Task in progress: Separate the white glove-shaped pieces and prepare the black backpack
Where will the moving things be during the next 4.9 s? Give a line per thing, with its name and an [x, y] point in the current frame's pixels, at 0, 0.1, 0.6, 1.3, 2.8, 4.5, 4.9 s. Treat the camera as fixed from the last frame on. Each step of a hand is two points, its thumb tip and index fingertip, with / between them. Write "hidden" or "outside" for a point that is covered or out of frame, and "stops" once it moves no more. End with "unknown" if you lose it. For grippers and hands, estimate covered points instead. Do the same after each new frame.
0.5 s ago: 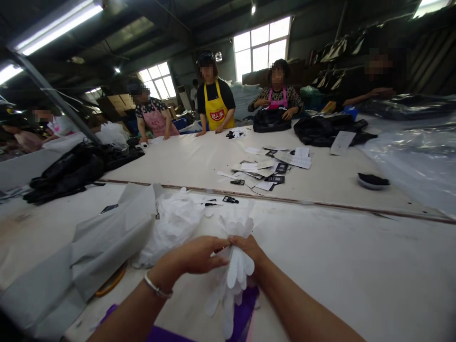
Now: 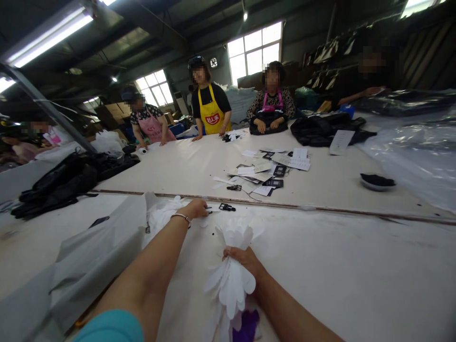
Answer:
bundle of white glove-shaped pieces: [232, 271] [232, 268] [236, 268] [239, 265] [244, 271] [242, 266] [243, 256]
single white fabric strip: [207, 212] [208, 209] [197, 205] [226, 225] hidden hidden hidden
left hand: [205, 215]/[207, 211] [204, 211]/[204, 212] [205, 192]/[201, 197] [231, 222]/[219, 231] [230, 223]/[231, 227] [234, 250]/[235, 251] [218, 190]/[220, 188]
right hand: [227, 248]/[227, 252] [227, 248]/[226, 249] [237, 238]/[232, 246] unknown

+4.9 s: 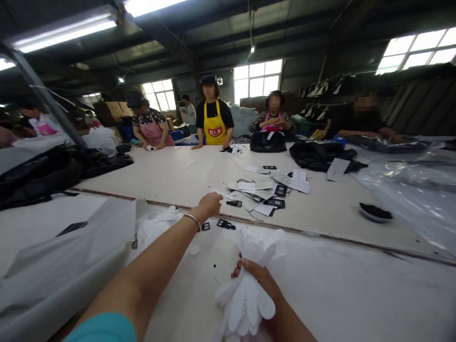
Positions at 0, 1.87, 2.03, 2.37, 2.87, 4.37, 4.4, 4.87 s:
bundle of white glove-shaped pieces: [249, 287] hidden hidden [248, 289] [246, 290] [248, 270] [248, 272] [246, 292]

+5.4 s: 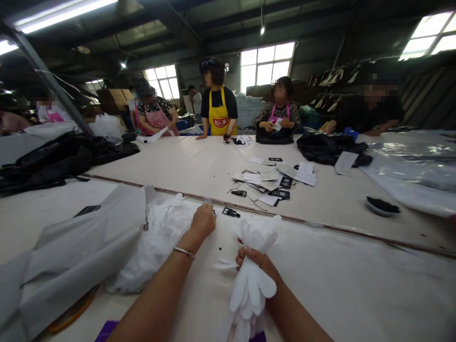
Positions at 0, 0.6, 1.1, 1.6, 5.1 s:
bundle of white glove-shaped pieces: [252, 274] [252, 267] [253, 259] [252, 256] [239, 271]
black plastic buckle: [231, 213] [238, 216] [241, 212] [245, 207] hidden
black plastic buckle: [239, 193] [239, 193] [243, 192] [246, 208] hidden
left hand: [215, 215]/[215, 212] [233, 218]/[235, 214] [238, 193]/[240, 192] [238, 207]/[243, 207] [229, 262]/[225, 272]

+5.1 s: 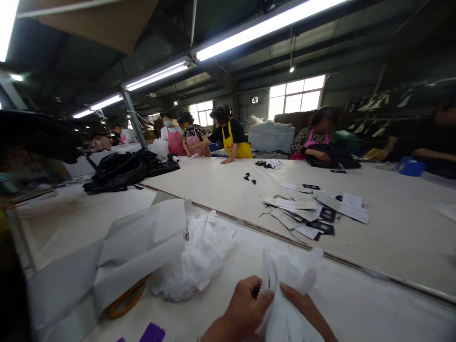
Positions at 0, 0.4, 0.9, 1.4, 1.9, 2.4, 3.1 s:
bundle of white glove-shaped pieces: [284, 304] [290, 306] [286, 302] [285, 303] [281, 301] [281, 301] [281, 289]
left hand: [272, 289]/[266, 301] [269, 291]/[257, 302] [269, 292]/[260, 306] [268, 299]/[262, 307] [268, 294]/[261, 298] [273, 294]/[274, 301] [266, 277]/[267, 277]

